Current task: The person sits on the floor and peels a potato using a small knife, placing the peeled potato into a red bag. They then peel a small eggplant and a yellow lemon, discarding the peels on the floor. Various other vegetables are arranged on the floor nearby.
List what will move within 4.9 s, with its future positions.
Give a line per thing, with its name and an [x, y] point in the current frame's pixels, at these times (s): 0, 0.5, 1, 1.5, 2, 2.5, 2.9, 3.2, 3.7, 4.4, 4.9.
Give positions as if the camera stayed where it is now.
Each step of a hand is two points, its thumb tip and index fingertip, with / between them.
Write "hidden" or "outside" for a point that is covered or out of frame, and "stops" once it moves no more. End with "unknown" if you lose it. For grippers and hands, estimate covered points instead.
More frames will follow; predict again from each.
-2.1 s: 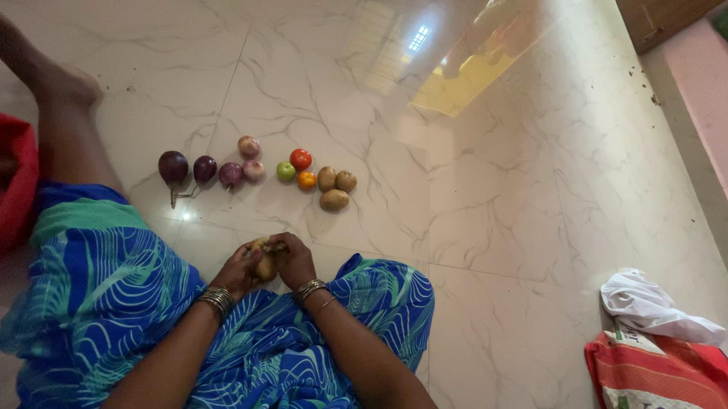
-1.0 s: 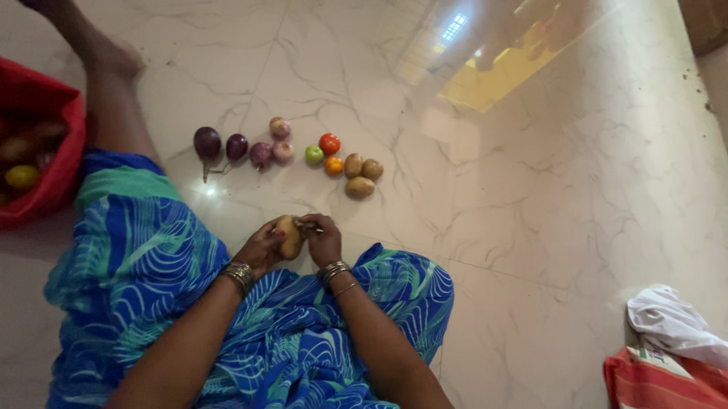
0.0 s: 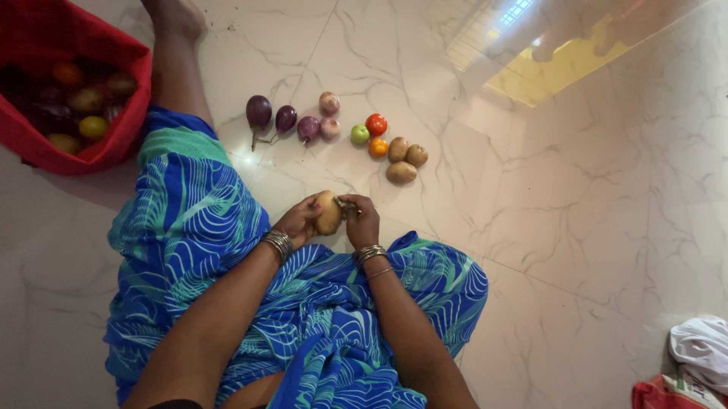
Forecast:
large oblong potato: [326, 212] [319, 198] [328, 211] [319, 200] [324, 207] [319, 200] [329, 217] [316, 203] [331, 213] [315, 198] [335, 216]
worn dark green scrub pad: [344, 206] [324, 215] [347, 204] [322, 216] [343, 206] [324, 215] [347, 207] [336, 213] [346, 207] [335, 214] [351, 206]
left hand: [321, 204]/[329, 194] [313, 196]/[317, 184] [323, 203]/[329, 193] [315, 195]/[318, 187] [316, 197]/[323, 192] [314, 197]/[316, 186] [331, 215]/[331, 196] [317, 204]/[311, 186] [331, 213]/[330, 194] [312, 196]/[309, 183] [330, 212]/[331, 199]
right hand: [349, 206]/[344, 199] [333, 217]/[325, 205] [347, 206]/[345, 197] [332, 218]/[324, 206] [344, 210]/[342, 196] [337, 217]/[328, 206] [348, 210]/[342, 199] [336, 216]/[334, 201] [350, 213]/[343, 198] [338, 216]/[334, 203] [353, 207]/[347, 194]

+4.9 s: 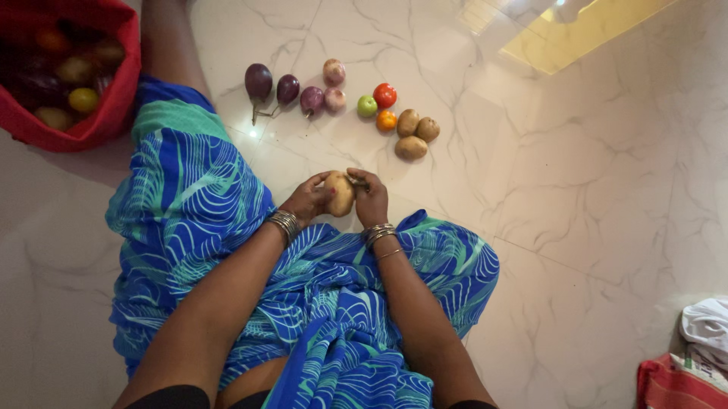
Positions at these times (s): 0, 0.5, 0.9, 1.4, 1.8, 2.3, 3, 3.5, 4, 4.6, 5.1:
large oblong potato: [339, 193] [314, 172] [331, 194] [318, 181] [333, 191] [316, 179] [333, 190] [316, 173] [334, 196] [315, 177] [334, 197]
worn dark green scrub pad: [356, 183] [337, 191] [347, 183] [336, 192] [352, 182] [333, 194] [353, 181] [334, 189] [350, 181] [334, 191] [349, 181]
left hand: [334, 189]/[336, 175] [316, 172]/[305, 157] [338, 193]/[338, 174] [324, 179]/[311, 164] [335, 188]/[335, 177] [310, 170]/[318, 165] [329, 181]/[333, 178] [313, 171]/[305, 161] [332, 196]/[333, 178] [316, 177]/[306, 162] [334, 200]/[335, 179]
right hand: [358, 184]/[351, 170] [342, 193]/[335, 176] [351, 188]/[344, 170] [342, 194]/[335, 176] [358, 188]/[355, 174] [334, 200]/[333, 189] [350, 183]/[353, 174] [335, 193]/[334, 182] [350, 185]/[350, 177] [336, 195]/[333, 184] [351, 186]/[349, 176]

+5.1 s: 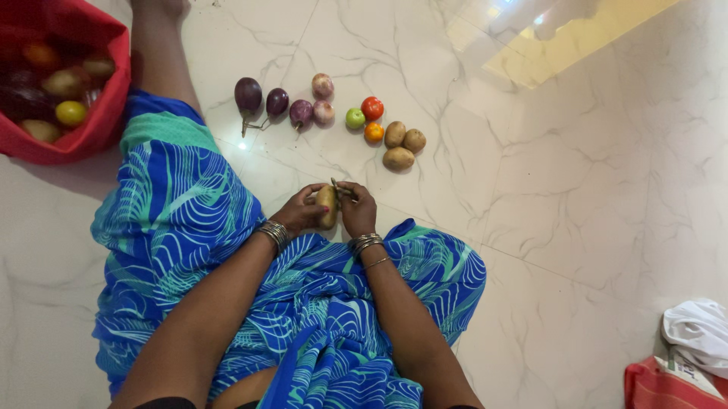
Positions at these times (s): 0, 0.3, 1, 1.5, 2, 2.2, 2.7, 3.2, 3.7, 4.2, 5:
large oblong potato: [326, 206] [313, 190] [326, 204] [314, 190] [325, 204] [323, 202] [301, 186] [323, 202] [301, 185] [322, 205] [311, 190]
worn dark green scrub pad: [340, 190] [331, 197] [342, 191] [332, 198] [338, 193] [340, 192] [323, 203] [340, 193] [324, 202] [339, 194] [324, 198]
left hand: [326, 209]/[326, 187] [313, 192]/[309, 173] [325, 206]/[327, 185] [311, 188]/[308, 173] [324, 204]/[325, 186] [319, 201]/[321, 185] [304, 188]/[295, 169] [323, 206]/[322, 185] [303, 185]/[293, 173] [324, 206]/[320, 187] [314, 194]/[306, 175]
right hand: [342, 194]/[341, 185] [331, 202]/[329, 191] [344, 198]/[340, 186] [335, 202]/[331, 190] [343, 197]/[339, 185] [342, 197]/[339, 186] [324, 206]/[319, 193] [343, 199]/[338, 186] [324, 205]/[322, 194] [343, 199]/[338, 185] [330, 203]/[323, 191]

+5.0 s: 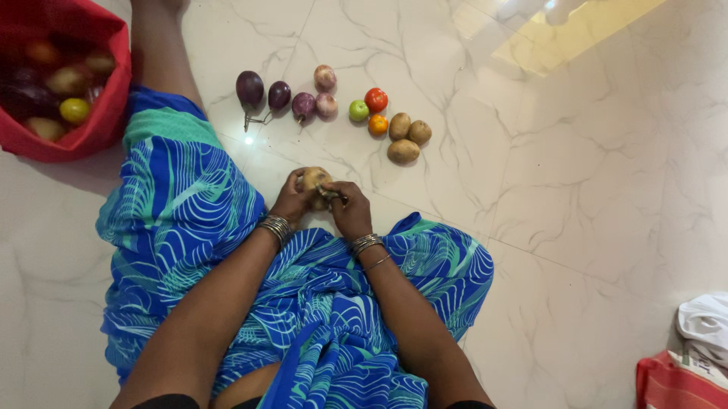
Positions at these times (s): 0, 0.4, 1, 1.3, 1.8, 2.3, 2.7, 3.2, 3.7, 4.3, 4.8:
large oblong potato: [316, 185] [329, 196] [317, 186] [332, 198] [310, 182] [332, 195] [320, 182] [322, 196] [309, 189] [322, 203] [306, 196]
worn dark green scrub pad: [329, 193] [347, 186] [328, 194] [345, 187] [331, 197] [350, 183] [342, 194] [340, 191] [327, 199] [341, 190] [328, 195]
left hand: [319, 188]/[311, 170] [328, 199]/[325, 178] [319, 189]/[312, 170] [332, 202]/[330, 179] [309, 182]/[301, 164] [327, 195]/[327, 175] [313, 181]/[312, 167] [325, 193]/[328, 177] [300, 172]/[313, 174] [319, 181]/[330, 190] [295, 172]/[313, 181]
right hand: [334, 198]/[327, 185] [350, 191]/[345, 178] [333, 198]/[328, 188] [350, 188]/[345, 178] [333, 199]/[332, 190] [349, 187]/[348, 178] [338, 197]/[338, 187] [341, 195]/[338, 184] [331, 201]/[325, 188] [344, 193]/[337, 181] [331, 200]/[327, 188]

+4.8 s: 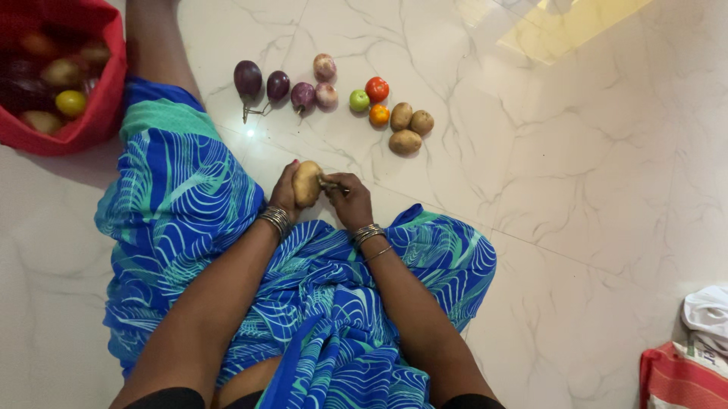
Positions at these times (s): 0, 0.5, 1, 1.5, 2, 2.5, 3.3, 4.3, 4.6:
large oblong potato: [306, 184] [313, 179] [322, 186] [316, 173] [330, 191] [336, 153] [399, 134] [387, 136] [387, 136]
worn dark green scrub pad: [328, 184] [319, 189] [341, 177] [326, 187] [344, 175] [367, 172] [439, 149] [424, 153] [411, 159]
left hand: [294, 160]/[313, 169] [301, 161]/[315, 166] [313, 166]/[326, 167] [302, 159]/[312, 161] [318, 173]/[333, 175] [338, 141]/[328, 138] [399, 160]/[399, 118] [82, 88]/[75, 64] [64, 95]/[57, 84]
right hand: [331, 188]/[327, 177] [322, 192]/[315, 181] [340, 180]/[337, 169] [331, 192]/[324, 178] [351, 181]/[344, 168] [364, 175]/[364, 163] [441, 150]/[449, 141] [426, 154]/[432, 145] [411, 159]/[418, 150]

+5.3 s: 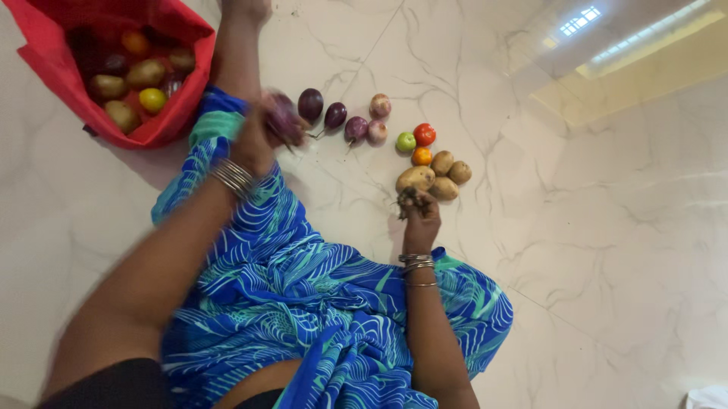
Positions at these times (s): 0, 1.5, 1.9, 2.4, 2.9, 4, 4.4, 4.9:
worn dark green scrub pad: [412, 201] [392, 221] [370, 222] [389, 224] [361, 222] [361, 216] [379, 215] [360, 215]
small striped purple eggplant: [283, 118] [380, 224] [374, 211] [372, 222] [366, 212] [359, 211] [362, 220] [356, 210]
left hand: [270, 104]/[286, 108] [379, 206]/[384, 212] [368, 194]/[377, 216] [371, 203]/[377, 217] [361, 198]/[366, 216] [356, 194]/[365, 214] [362, 201]/[366, 219] [351, 191]/[359, 211]
right hand: [409, 201]/[416, 193] [397, 223]/[394, 211] [374, 227]/[375, 215] [389, 225]/[394, 214] [370, 227]/[367, 220] [369, 225]/[364, 217] [376, 217]/[378, 212] [369, 221]/[364, 216]

